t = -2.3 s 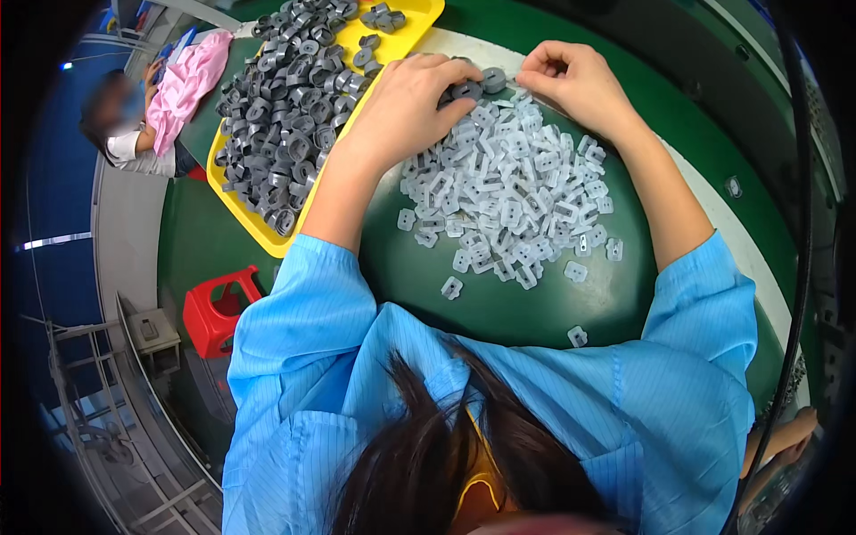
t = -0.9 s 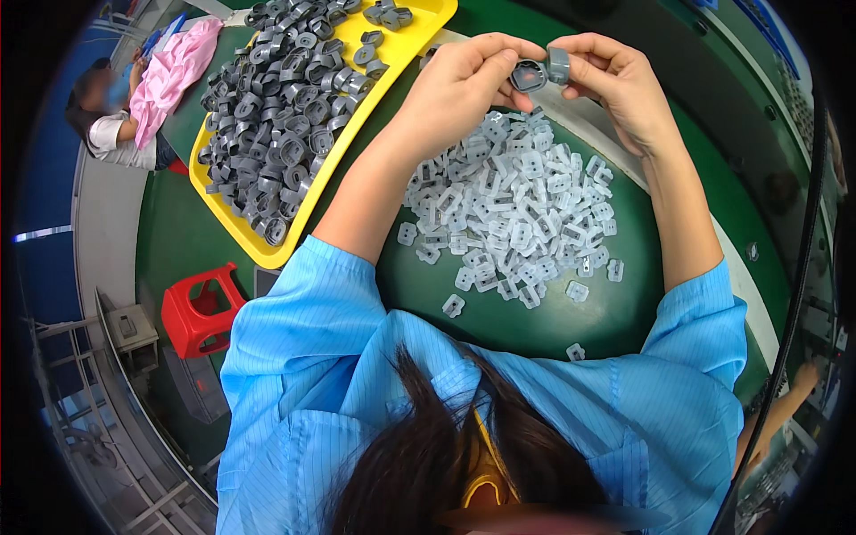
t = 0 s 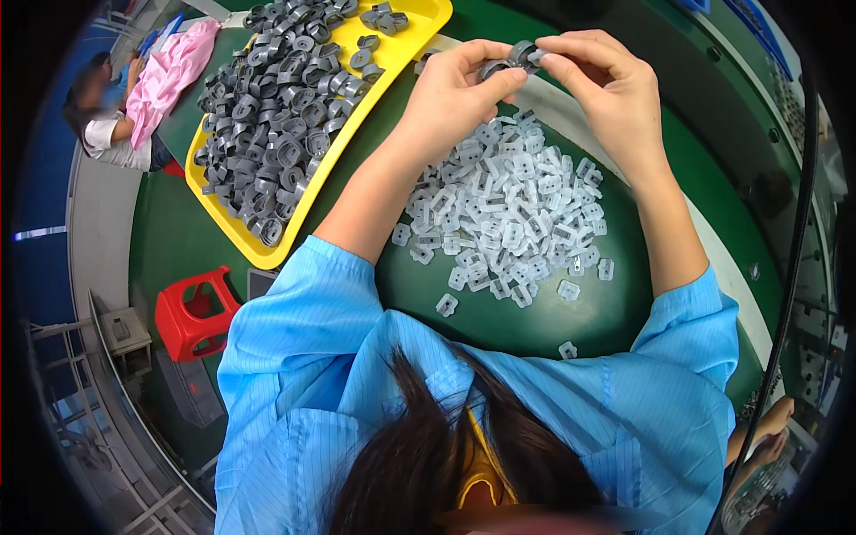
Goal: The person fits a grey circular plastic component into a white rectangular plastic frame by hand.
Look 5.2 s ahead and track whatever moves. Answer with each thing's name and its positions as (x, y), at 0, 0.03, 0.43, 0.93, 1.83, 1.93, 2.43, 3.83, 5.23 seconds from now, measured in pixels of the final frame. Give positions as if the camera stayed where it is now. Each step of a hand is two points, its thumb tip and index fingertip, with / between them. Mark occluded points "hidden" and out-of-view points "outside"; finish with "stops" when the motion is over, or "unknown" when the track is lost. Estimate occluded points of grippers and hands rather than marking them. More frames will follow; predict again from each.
grey circular plastic component: (523, 55) (523, 53) (528, 55) (528, 56) (541, 76) (550, 81) (583, 50) (709, 150) (709, 150)
grey circular plastic component: (495, 70) (493, 68) (499, 75) (497, 73) (506, 80) (511, 60) (475, 50) (530, 94) (592, 78)
white rectangular plastic frame: (538, 56) (538, 54) (533, 60) (539, 57) (544, 76) (552, 81) hidden hidden hidden
left hand: (525, 75)/(517, 58) (526, 76)/(517, 58) (530, 78)/(521, 60) (526, 77)/(520, 59) (538, 94)/(528, 72) (535, 82)/(529, 67) (481, 50)/(481, 38) (540, 108)/(536, 71) (465, 83)/(497, 59)
right hand: (548, 60)/(547, 46) (548, 60)/(547, 45) (549, 61)/(546, 52) (559, 64)/(555, 52) (552, 75)/(545, 66) (554, 80)/(549, 73) (582, 55)/(584, 42) (535, 85)/(536, 78) (594, 73)/(592, 68)

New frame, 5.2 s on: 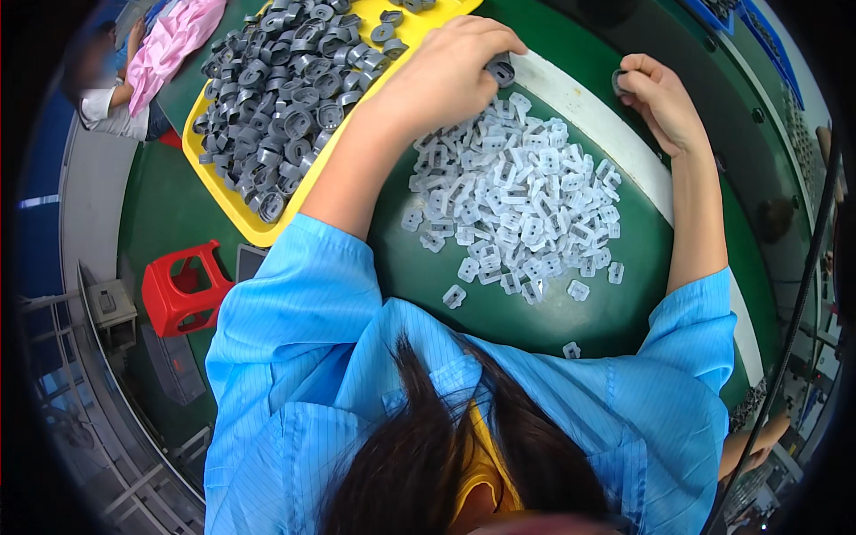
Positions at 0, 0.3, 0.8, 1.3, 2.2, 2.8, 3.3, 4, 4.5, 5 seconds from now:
grey circular plastic component: (621, 83) (621, 70) (723, 170) stops
grey circular plastic component: (500, 71) (522, 68) (521, 44) (512, 48) (564, 85) (606, 70) (752, 252) stops
grey circular plastic component: hidden hidden hidden hidden hidden (539, 69) (546, 75) (539, 66) (573, 102) (611, 70)
white rectangular plastic frame: hidden hidden hidden (525, 102) (564, 83) (599, 67) (624, 84) hidden hidden hidden
white rectangular plastic frame: hidden hidden hidden hidden hidden (608, 170) (603, 164) (543, 67) (578, 102) (611, 70)
left hand: (488, 70)/(524, 50) (506, 80)/(519, 51) (518, 62)/(505, 35) (521, 67)/(497, 32) (555, 99)/(561, 67) (544, 73)/(539, 58) (555, 100)/(550, 67) (551, 84)/(535, 52) (581, 126)/(573, 89) (441, 55)/(480, 34)
right hand: (618, 77)/(615, 72) (622, 64)/(632, 45) (533, 95)/(530, 85) (532, 101)/(540, 96) (567, 85)/(564, 72) (599, 69)/(606, 57) (609, 183)/(603, 164) (548, 66)/(550, 63) (581, 110)/(572, 99) (609, 65)/(602, 55)

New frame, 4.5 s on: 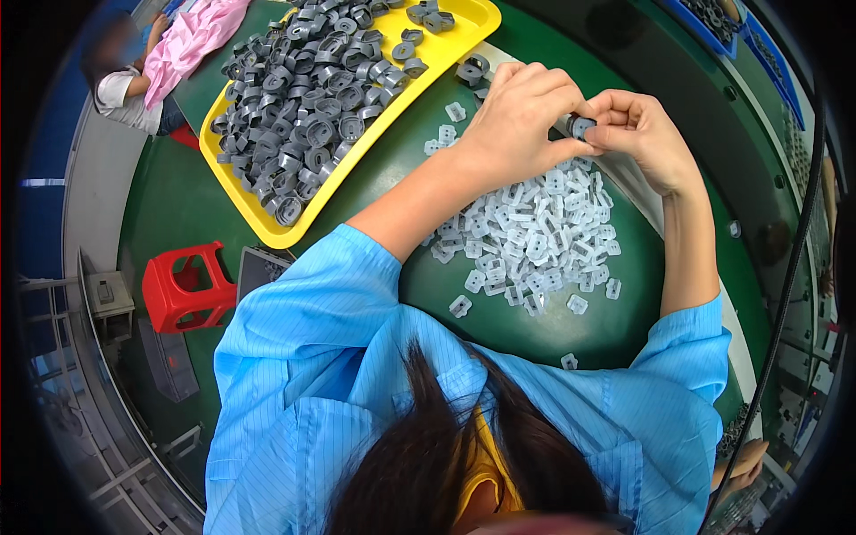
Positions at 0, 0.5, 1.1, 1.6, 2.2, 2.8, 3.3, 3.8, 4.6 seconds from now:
grey circular plastic component: (579, 127) (617, 99) (738, 260) stops
grey circular plastic component: hidden (515, 76) (515, 76) (515, 78) (561, 103) (570, 114) (573, 116) (584, 125) (726, 218)
white rectangular plastic frame: (583, 127) (616, 97) (633, 109) stops
white rectangular plastic frame: hidden hidden hidden (607, 126) (574, 102) (576, 113) (577, 115) (583, 124) (646, 111)
left hand: (585, 150)/(579, 115) (459, 76)/(496, 59) (455, 75)/(491, 57) (516, 94)/(517, 70) (563, 131)/(566, 94) (569, 127)/(579, 92) (572, 130)/(577, 101) (569, 138)/(581, 110) (560, 108)/(547, 72)
right hand: (586, 135)/(577, 124) (614, 92)/(608, 82) (589, 152)/(581, 138) (598, 138)/(592, 132) (580, 106)/(576, 106) (578, 105)/(575, 96) (582, 112)/(573, 104) (581, 132)/(578, 116) (607, 206)/(609, 188)

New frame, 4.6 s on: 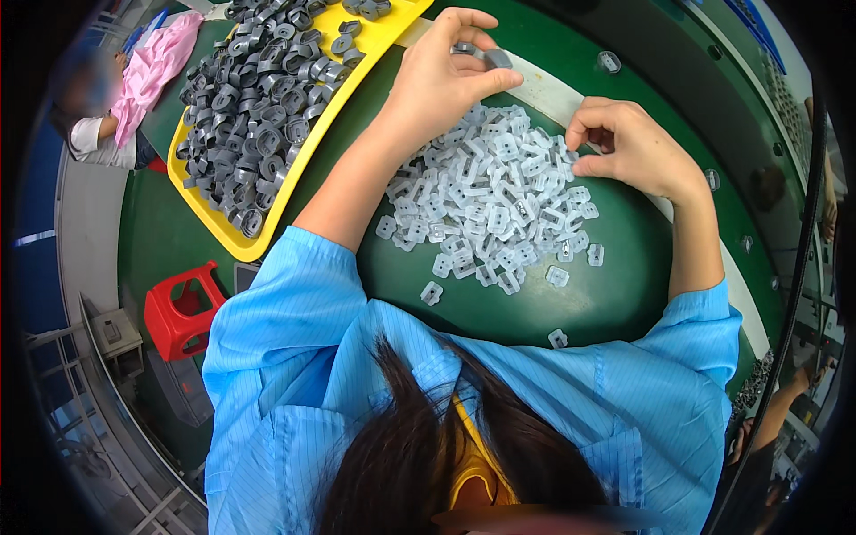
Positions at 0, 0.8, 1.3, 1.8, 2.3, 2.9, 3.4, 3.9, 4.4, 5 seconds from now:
grey circular plastic component: (496, 59) (512, 50) (509, 57) (529, 70) (538, 70) (744, 211) stops
grey circular plastic component: hidden hidden hidden (467, 43) (467, 43) (478, 54) (499, 47) (511, 56) (528, 73) (515, 57)
grey circular plastic component: hidden hidden hidden (459, 56) (458, 58) (458, 60) (473, 57) hidden hidden (490, 75)
white rectangular plastic frame: (571, 159) (520, 54) (516, 58) (531, 73) (545, 71) (610, 53) hidden hidden hidden hidden
white rectangular plastic frame: hidden hidden hidden hidden hidden (597, 122) (576, 92) (519, 54) stops
left hand: (514, 71)/(496, 38) (520, 88)/(524, 68) (521, 82)/(509, 46) (536, 91)/(530, 47) (532, 98)/(540, 57) (483, 69)/(470, 40) (497, 67)/(488, 40) (510, 76)/(515, 45) (522, 85)/(540, 56) (517, 75)/(515, 46)
right hand: (581, 168)/(581, 149) (533, 58)/(538, 55) (530, 64)/(536, 52) (535, 63)/(529, 61) (553, 73)/(541, 54) (615, 75)/(622, 73) (581, 92)/(584, 92) (521, 57)/(525, 55) (536, 61)/(524, 58) (532, 63)/(542, 57)

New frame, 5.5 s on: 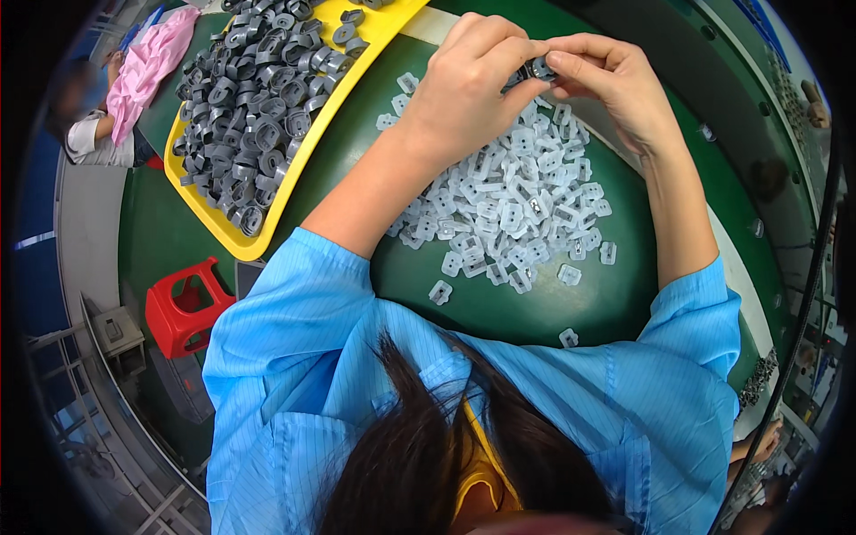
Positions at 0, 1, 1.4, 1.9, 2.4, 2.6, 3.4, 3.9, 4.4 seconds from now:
grey circular plastic component: (542, 67) (541, 80) (541, 79) (609, 47) (625, 59) (641, 71) (730, 163) stops
grey circular plastic component: hidden hidden hidden hidden (490, 39) (495, 51) (515, 64) (534, 82) (535, 78)
white rectangular plastic frame: (543, 67) (543, 81) (544, 80) (608, 46) (624, 59) (629, 62) (655, 80) stops
left hand: (538, 84)/(543, 51) (525, 93)/(550, 64) (532, 97)/(553, 65) (510, 49)/(499, 40) (499, 47)/(500, 29) (506, 72)/(501, 36) (529, 76)/(514, 48) (544, 100)/(543, 63) (545, 98)/(539, 63)
right hand: (551, 54)/(546, 54) (560, 82)/(546, 72) (558, 77)/(545, 69) (604, 44)/(603, 34) (620, 56)/(625, 52) (583, 91)/(592, 80) (522, 64)/(528, 61) (548, 74)/(538, 70) (544, 73)/(540, 70)

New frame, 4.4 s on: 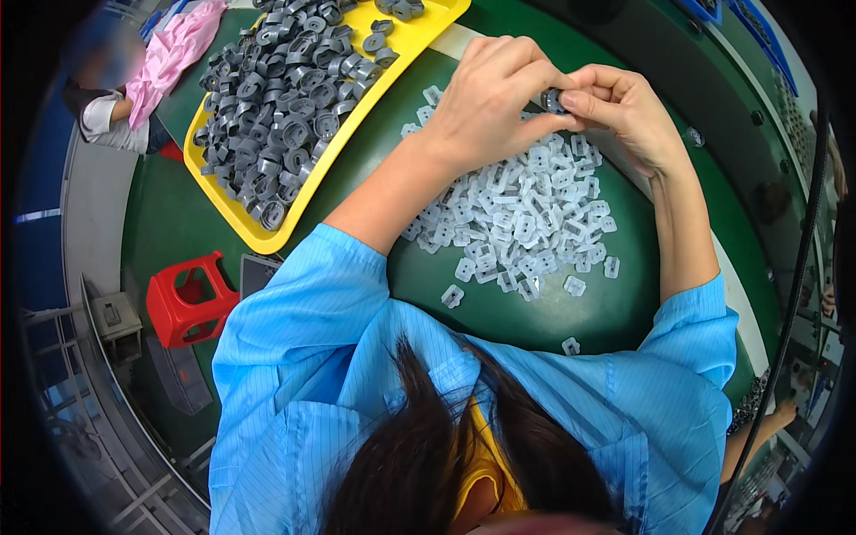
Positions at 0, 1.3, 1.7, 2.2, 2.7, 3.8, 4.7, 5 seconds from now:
grey circular plastic component: (555, 100) (558, 119) (579, 115) hidden hidden hidden hidden hidden
grey circular plastic component: hidden hidden hidden hidden hidden (560, 84) (569, 100) (569, 106)
bunch of grey plastic components: (400, 5) (400, 5) (403, 1) outside outside (524, 88) (540, 105) (546, 110)
white rectangular plastic frame: (558, 100) (558, 119) (584, 115) hidden hidden hidden hidden hidden
white rectangular plastic frame: hidden hidden hidden hidden hidden (561, 77) (569, 100) (571, 105)
left hand: (561, 119)/(559, 86) (557, 139)/(567, 104) (585, 135)/(584, 92) (418, 18)/outside (432, 15)/outside (557, 110)/(551, 74) (562, 108)/(564, 84) (561, 118)/(567, 91)
right hand: (563, 95)/(559, 92) (563, 123)/(561, 115) (584, 106)/(570, 90) (628, 66)/(637, 48) (608, 90)/(605, 84) (569, 77)/(569, 77) (574, 87)/(565, 88) (575, 107)/(566, 98)

